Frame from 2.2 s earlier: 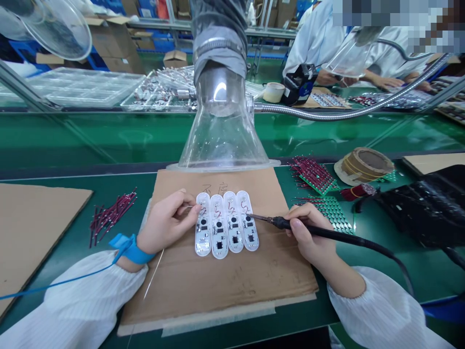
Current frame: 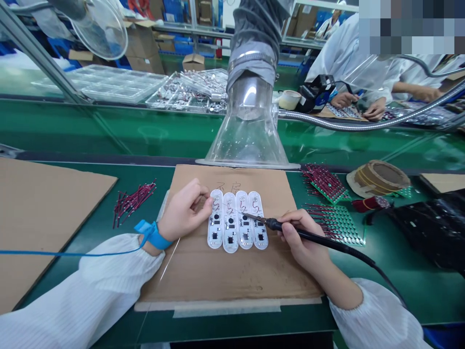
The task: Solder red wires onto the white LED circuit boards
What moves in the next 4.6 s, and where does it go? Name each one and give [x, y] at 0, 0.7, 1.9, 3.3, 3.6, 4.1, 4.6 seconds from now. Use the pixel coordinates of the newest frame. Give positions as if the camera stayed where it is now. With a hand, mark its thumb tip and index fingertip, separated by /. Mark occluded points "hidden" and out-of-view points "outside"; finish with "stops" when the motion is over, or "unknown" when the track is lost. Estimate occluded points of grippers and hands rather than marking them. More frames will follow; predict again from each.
black soldering iron: [296, 232] [292, 230] [282, 232] [268, 227] [265, 228] [264, 227] [309, 239]
thin solder wire: [170, 260] [168, 259] [168, 260] [155, 258] [153, 258] [151, 257] [156, 266]
left hand: [209, 197]/[207, 203] [202, 193]/[199, 199] [207, 196]/[204, 203] [195, 197]/[192, 203] [192, 197]/[190, 202] [188, 200]/[184, 202] [200, 212]/[201, 216]
right hand: [281, 222]/[280, 224] [281, 218]/[278, 225] [264, 226]/[263, 225] [255, 215]/[255, 220] [249, 221]/[248, 220] [247, 223]/[246, 221] [288, 232]/[292, 222]

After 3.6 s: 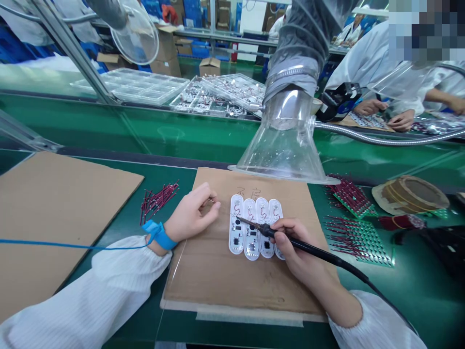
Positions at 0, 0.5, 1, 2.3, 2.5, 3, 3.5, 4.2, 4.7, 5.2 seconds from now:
black soldering iron: [291, 240] [289, 240] [339, 257] [360, 316] [363, 318] [356, 315] [362, 318] [342, 312] stops
thin solder wire: [179, 260] [178, 259] [183, 268] [222, 294] [221, 294] [221, 294] [219, 293] [216, 285] stops
left hand: [216, 202]/[214, 207] [212, 205]/[209, 207] [224, 218]/[225, 222] [269, 244]/[267, 251] [269, 244]/[268, 250] [270, 246]/[270, 250] [266, 245]/[265, 251] [261, 243]/[260, 249] stops
right hand: [275, 232]/[270, 230] [271, 233]/[268, 230] [315, 247]/[318, 237] [331, 288]/[333, 293] [333, 289]/[335, 292] [326, 290]/[329, 292] [334, 294]/[334, 293] [316, 286]/[315, 289] [313, 286]/[312, 287] [312, 287]/[313, 285]

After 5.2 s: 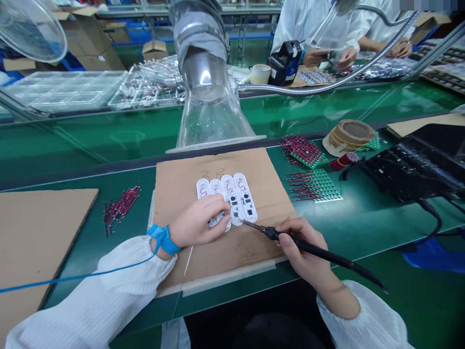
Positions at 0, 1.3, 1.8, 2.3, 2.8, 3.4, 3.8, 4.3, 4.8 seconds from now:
black soldering iron: [298, 242] [297, 235] [270, 238] [281, 235] [282, 242] [281, 241] [278, 241] [275, 243] [268, 237]
thin solder wire: [188, 262] [189, 261] [224, 229] [195, 211] [200, 215] [201, 216] [200, 217] [200, 217] [192, 213]
left hand: [227, 214]/[228, 219] [225, 218]/[229, 224] [205, 225]/[205, 230] [189, 209]/[186, 215] [191, 211]/[189, 215] [192, 211]/[189, 217] [193, 212]/[190, 217] [193, 212]/[189, 219] [184, 208]/[181, 213]
right hand: [276, 233]/[277, 231] [283, 234]/[276, 228] [256, 228]/[252, 235] [267, 233]/[267, 225] [266, 237]/[264, 235] [267, 236]/[264, 233] [264, 239]/[262, 234] [260, 241]/[259, 236] [256, 234]/[254, 231]

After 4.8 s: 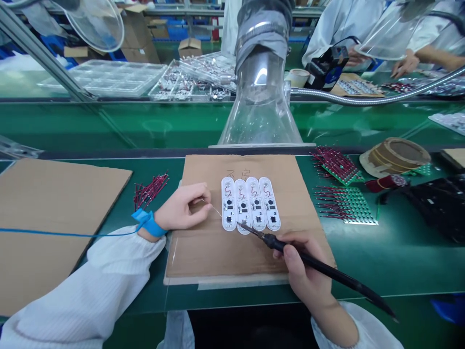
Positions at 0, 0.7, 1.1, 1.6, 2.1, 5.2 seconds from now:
black soldering iron: [294, 252] [290, 254] [288, 254] [283, 256] [281, 256] [360, 235]
left hand: [209, 204]/[206, 208] [211, 206]/[208, 211] [211, 207]/[208, 211] [211, 208]/[208, 212] [210, 209]/[207, 211] [150, 188]/[147, 191]
right hand: [281, 245]/[278, 242] [274, 249]/[272, 243] [273, 249]/[270, 241] [268, 253]/[265, 244] [266, 255]/[262, 245] [348, 221]/[339, 213]

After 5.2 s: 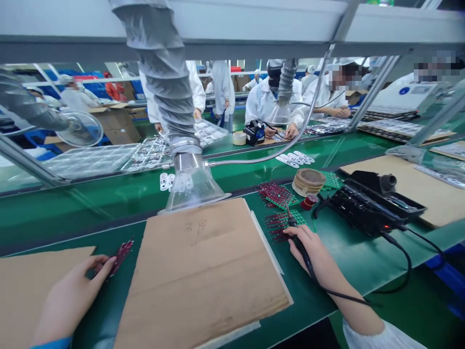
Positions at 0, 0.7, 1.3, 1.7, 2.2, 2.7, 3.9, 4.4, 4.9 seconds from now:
black soldering iron: [302, 249] [311, 243] [238, 262] [254, 259] [260, 257] [260, 265] [258, 265] [258, 266] [261, 250]
thin solder wire: hidden hidden [150, 314] [150, 321] [152, 318] [154, 321] [154, 326] stops
green circuit panel with red wires: [286, 224] [275, 231] [212, 269] stops
left hand: [110, 259]/[108, 264] [122, 246]/[120, 251] [207, 248]/[206, 252] [206, 256]/[204, 262] [208, 254]/[205, 259] stops
right hand: [291, 239]/[283, 234] [285, 235]/[288, 232] [230, 270]/[223, 255] [241, 254]/[236, 248] [248, 255]/[252, 253] [247, 259]/[251, 262] [244, 259]/[248, 264] [241, 260]/[245, 264] [250, 246]/[247, 245]

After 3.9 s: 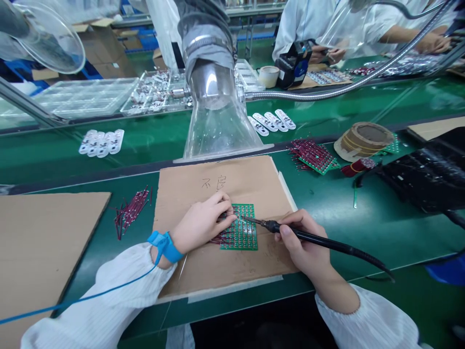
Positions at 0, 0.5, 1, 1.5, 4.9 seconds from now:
black soldering iron: [294, 233] [293, 233] [301, 219] [264, 222] [284, 182]
thin solder wire: [182, 269] [183, 270] [184, 267] [171, 268] hidden
green circuit panel with red wires: [239, 227] [239, 227] [239, 227] [242, 228] [356, 190]
left hand: [233, 216]/[227, 218] [234, 215]/[228, 218] [233, 216]/[228, 218] [209, 185]/[202, 197] [190, 138]/[181, 135]
right hand: [277, 225]/[280, 229] [273, 224]/[276, 229] [286, 212]/[280, 210] [251, 254]/[249, 213] [269, 179]/[266, 173]

